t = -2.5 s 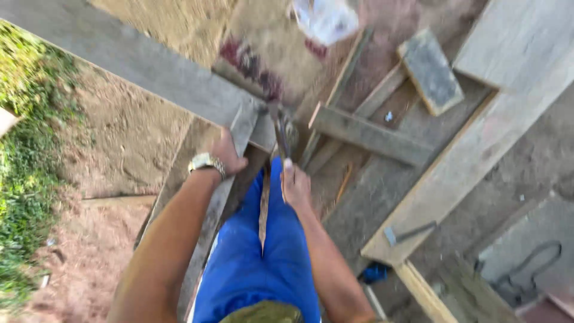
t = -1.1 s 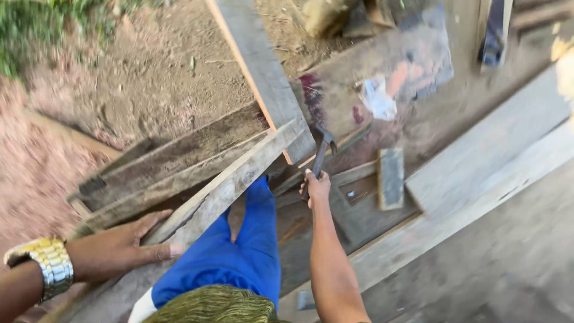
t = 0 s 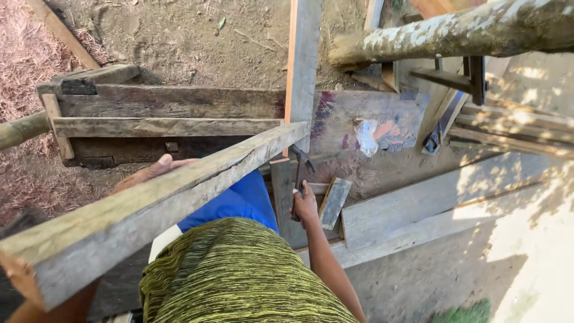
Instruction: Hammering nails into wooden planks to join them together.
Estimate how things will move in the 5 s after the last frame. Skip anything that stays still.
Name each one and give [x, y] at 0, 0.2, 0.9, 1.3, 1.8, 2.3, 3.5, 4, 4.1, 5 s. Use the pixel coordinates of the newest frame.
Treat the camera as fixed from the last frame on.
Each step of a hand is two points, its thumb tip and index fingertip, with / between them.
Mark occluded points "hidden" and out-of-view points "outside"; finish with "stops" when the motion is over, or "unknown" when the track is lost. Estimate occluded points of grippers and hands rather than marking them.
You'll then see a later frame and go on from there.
claw hammer: [300, 170] [299, 170] [286, 163] [285, 162] [290, 157] [291, 158] [279, 160] [290, 169] [285, 171] [300, 165]
wooden frame of a plank with two legs: [287, 133] [267, 159] [208, 261] [208, 247] [220, 234] [205, 245] outside outside [181, 257] [287, 120]
left hand: [174, 159]/[206, 170] [119, 184]/[170, 179] outside outside outside/[3, 292] outside/[20, 301] outside outside outside/[120, 312] [238, 159]/[238, 120]
right hand: [294, 192]/[304, 180] [294, 191]/[303, 178] [284, 184]/[294, 169] [282, 181]/[289, 166] [289, 178]/[294, 165] [295, 179]/[298, 165] [285, 180]/[285, 166] [289, 191]/[294, 175] [284, 195]/[290, 179] [293, 186]/[302, 182]

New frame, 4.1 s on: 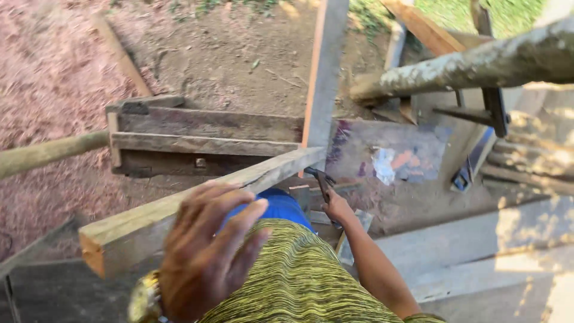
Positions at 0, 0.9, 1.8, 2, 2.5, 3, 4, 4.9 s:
claw hammer: [323, 184] [347, 173] [372, 125] [397, 209] stops
wooden frame of a plank with two legs: [300, 157] [330, 132] [332, 124] [330, 135] [344, 166] [383, 275] outside [352, 297]
left hand: [264, 227]/[255, 197] [288, 162]/[288, 130] [309, 150]/[294, 129] [305, 151]/[293, 132] [294, 181]/[296, 151] [290, 285]/[310, 245] [306, 318]/[345, 312] [185, 245]/[192, 230]
right hand: [323, 206]/[328, 192] [332, 195]/[340, 194] [352, 144]/[360, 143] [348, 140]/[349, 146] [355, 178]/[345, 173] [430, 288]/[386, 258] outside [338, 302]/[360, 306]

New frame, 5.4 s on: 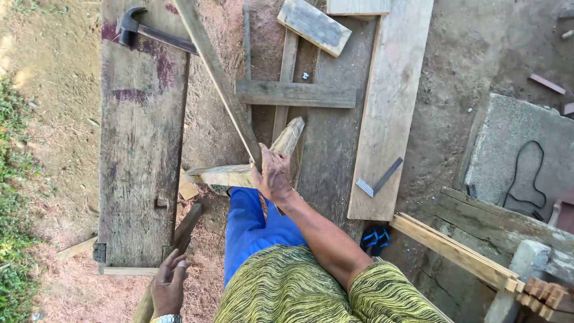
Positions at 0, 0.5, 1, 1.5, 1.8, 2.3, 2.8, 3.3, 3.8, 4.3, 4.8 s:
wooden frame of a plank with two legs: [251, 151] [246, 155] [240, 145] [240, 149] [237, 148] [247, 157] [262, 169] [258, 156] [259, 140] [254, 134] [255, 124]
left hand: [182, 264]/[175, 251] [197, 259]/[190, 247] [201, 260]/[201, 252] [195, 245]/[198, 236] [200, 253]/[201, 245] [200, 254]/[201, 246] [191, 241]/[194, 233] [187, 236]/[187, 228] [190, 237]/[189, 230] stops
right hand: [252, 167]/[262, 142] [242, 166]/[251, 141] [235, 160]/[247, 140] [237, 154]/[245, 143] [237, 155]/[242, 146] [247, 152]/[258, 154] [261, 184]/[268, 168] [255, 183]/[273, 153] [258, 163]/[276, 129] [252, 161]/[263, 131] [258, 147]/[267, 126]

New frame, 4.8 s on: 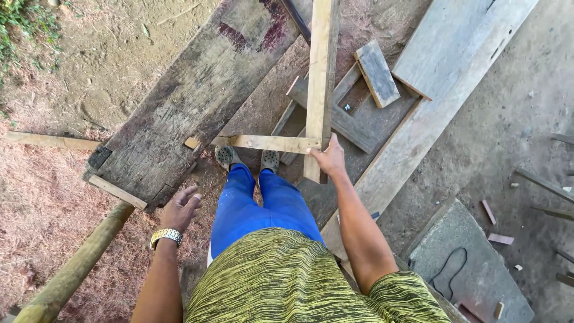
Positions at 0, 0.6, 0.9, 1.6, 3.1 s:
wooden frame of a plank with two legs: [317, 130] [332, 138] [371, 161] [335, 157] [160, 43]
left hand: [199, 197]/[197, 188] [201, 177]/[206, 186] [189, 189]/[215, 177] outside [68, 137]/[67, 132]
right hand: [309, 150]/[324, 138] [338, 152]/[347, 141] [388, 195]/[387, 169] [377, 126]/[361, 115] [256, 162]/[258, 158]

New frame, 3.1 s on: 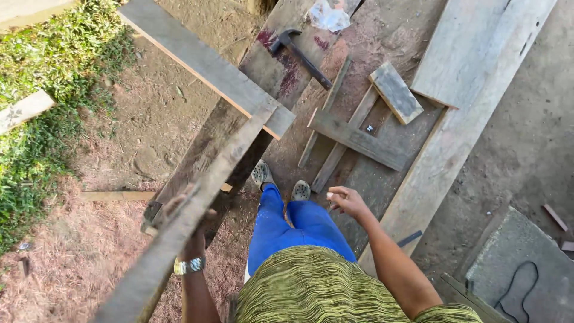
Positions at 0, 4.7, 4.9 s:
left hand: [202, 199]/[198, 195] [406, 305]/[399, 298] outside
right hand: [330, 194]/[329, 189] outside outside

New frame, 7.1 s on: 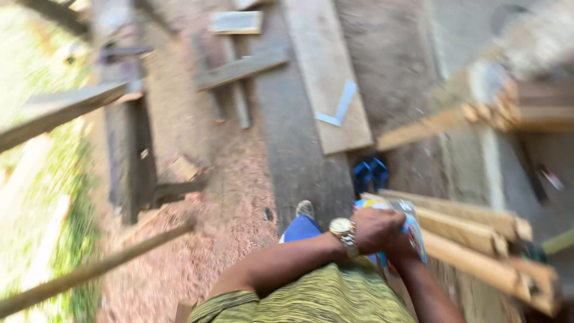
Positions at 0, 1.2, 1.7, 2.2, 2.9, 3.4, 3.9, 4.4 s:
colorful plastic bag of nails: [404, 226] [328, 204] [251, 200] [162, 173] [116, 144] [122, 115] [133, 106] [138, 102]
small metal nail: hidden hidden hidden hidden hidden hidden [138, 172] [151, 134]
left hand: [398, 231]/[394, 225] [313, 219]/[308, 212] [246, 211]/[245, 204] [183, 185]/[182, 183] [138, 161]/[138, 158] [148, 171]/[151, 173] [137, 170]/[140, 169] [144, 135]/[150, 132]
right hand: [352, 214]/[350, 212] [333, 215]/[329, 209] [276, 214]/[274, 210] [194, 177]/[186, 173] [134, 145]/[129, 141] [137, 110]/[134, 109] [156, 101]/[153, 99] [154, 134]/[156, 135]

